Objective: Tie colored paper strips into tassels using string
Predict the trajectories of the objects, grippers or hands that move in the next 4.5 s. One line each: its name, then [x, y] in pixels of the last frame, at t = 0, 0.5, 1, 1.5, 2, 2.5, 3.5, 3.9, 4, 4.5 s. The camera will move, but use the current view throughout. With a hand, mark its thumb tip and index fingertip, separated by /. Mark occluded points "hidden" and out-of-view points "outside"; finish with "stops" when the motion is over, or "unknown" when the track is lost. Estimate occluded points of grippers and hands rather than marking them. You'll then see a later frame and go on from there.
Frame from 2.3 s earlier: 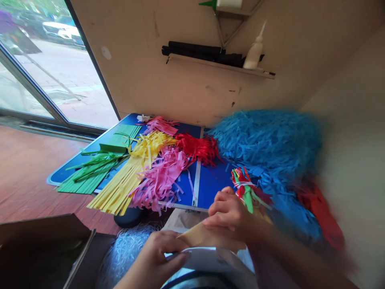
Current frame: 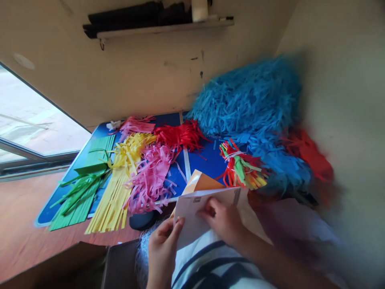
orange paper envelope: [200, 185] [209, 195] [163, 181] [152, 130] [169, 136] stops
white packet with tassel picture: [202, 213] [187, 220] [171, 205] [192, 164] [188, 159] [192, 164] [199, 157] [203, 157] [202, 158] [205, 159]
multicolored tassel bundle: [241, 167] [241, 167] [241, 167] [241, 167] [241, 167] [241, 167] [218, 189] [229, 201] [224, 196] [233, 203]
left hand: [181, 218]/[182, 221] [186, 222]/[183, 225] [118, 217]/[111, 218] [132, 151]/[130, 146] [189, 187]/[193, 170] [184, 181]/[188, 169] [198, 175]/[200, 162] [205, 176]/[207, 165] [206, 178]/[209, 166] [211, 178]/[215, 168]
right hand: [199, 210]/[208, 214] [187, 223]/[183, 201] [231, 191]/[212, 193] [212, 190]/[216, 171] [202, 205]/[202, 179] [204, 209]/[199, 195] [221, 195]/[217, 180] [223, 186]/[217, 174] [223, 175]/[220, 166] [221, 183]/[220, 169]

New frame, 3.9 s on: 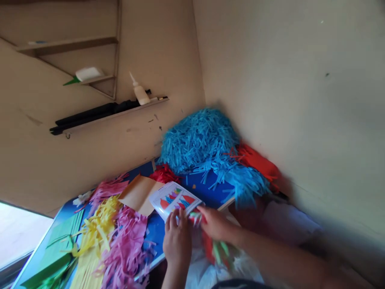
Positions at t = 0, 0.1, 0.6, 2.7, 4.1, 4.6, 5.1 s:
white packet with tassel picture: [175, 201] [175, 203] [178, 202] [184, 205] [190, 245] [193, 246] [189, 243]
multicolored tassel bundle: [211, 237] [203, 234] [214, 237] hidden [193, 218] [193, 217] [188, 214]
left hand: [181, 220]/[181, 208] [183, 222]/[183, 208] [188, 219]/[189, 207] [161, 209]/[159, 208] unknown
right hand: [201, 223]/[193, 212] [197, 212]/[192, 203] [198, 221]/[194, 206] [217, 204]/[212, 199] [201, 231]/[198, 214] [201, 225]/[199, 207] [194, 219]/[192, 211]

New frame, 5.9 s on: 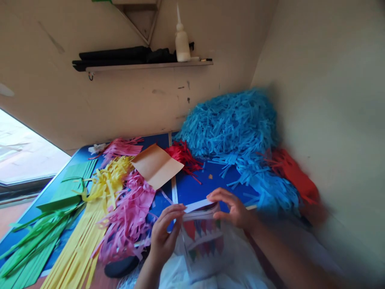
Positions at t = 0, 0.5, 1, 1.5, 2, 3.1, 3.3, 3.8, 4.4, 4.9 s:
white packet with tassel picture: [203, 241] [207, 244] [208, 247] [203, 255] [209, 253] [217, 254] [217, 255] [218, 254] [205, 239] [202, 230]
left hand: [180, 219]/[184, 216] [185, 222]/[187, 215] [187, 228]/[190, 222] [187, 238]/[187, 230] [204, 231]/[200, 217] [213, 223]/[221, 213] [213, 227]/[222, 215] [212, 236]/[218, 221] [198, 210]/[200, 206] [148, 163]/[147, 159]
right hand: [214, 213]/[210, 199] [213, 221]/[209, 209] [211, 224]/[207, 218] [195, 235]/[190, 230] [206, 225]/[203, 222] [216, 230]/[219, 232] [214, 230]/[218, 233] [217, 232]/[213, 213] [213, 203]/[211, 201] [219, 197]/[215, 187]

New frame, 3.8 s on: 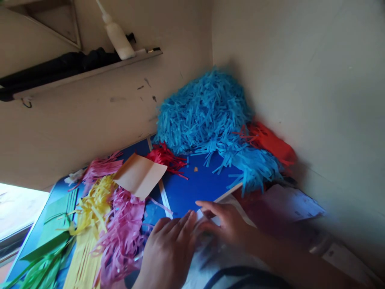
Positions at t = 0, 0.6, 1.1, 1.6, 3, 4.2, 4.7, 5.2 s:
orange paper envelope: [140, 176] [140, 176] [140, 176] [140, 176] [210, 184] [209, 185] [204, 164] [205, 171]
white packet with tassel picture: [206, 245] [194, 234] [190, 227] [190, 227] [190, 227] [190, 227] [190, 227] [195, 246]
left hand: [193, 232]/[198, 215] [180, 209]/[183, 205] [127, 177]/[125, 173] [111, 166]/[105, 163] [189, 177]/[188, 171] [208, 167]/[207, 180] [171, 138]/[170, 135] [179, 230]/[182, 214]
right hand: [199, 226]/[195, 208] [194, 198]/[193, 196] [198, 191]/[195, 181] [206, 187]/[203, 185] [223, 170]/[214, 171] [227, 176]/[220, 177] [225, 183]/[224, 159] [190, 225]/[186, 183]

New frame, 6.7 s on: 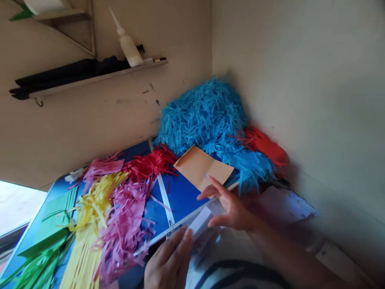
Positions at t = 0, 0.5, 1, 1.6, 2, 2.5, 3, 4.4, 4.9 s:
white packet with tassel picture: [200, 229] [199, 229] [203, 226] [204, 225] [204, 224] [205, 222] [204, 221] [310, 221] hidden
left hand: [185, 247]/[190, 233] [186, 251]/[192, 234] [191, 252]/[199, 235] [189, 249]/[197, 234] [191, 251]/[199, 236] [193, 249]/[201, 232] [196, 244]/[201, 232] unknown
right hand: [212, 230]/[210, 177] [199, 249]/[199, 242] [204, 243]/[209, 207] [204, 235]/[211, 203] [204, 235]/[211, 204] [204, 232]/[211, 203] [204, 232]/[211, 201] [328, 238]/[312, 228] unknown

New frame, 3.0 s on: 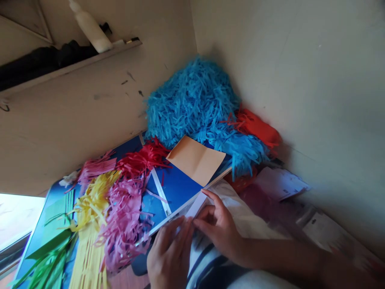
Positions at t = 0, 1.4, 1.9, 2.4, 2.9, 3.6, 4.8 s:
orange paper envelope: [196, 160] [196, 160] [196, 160] [196, 162] [197, 163] [124, 161] [126, 155]
white packet with tassel picture: [194, 210] [296, 197] hidden hidden hidden hidden hidden
right hand: [193, 220]/[201, 190] [313, 211]/[300, 203] unknown

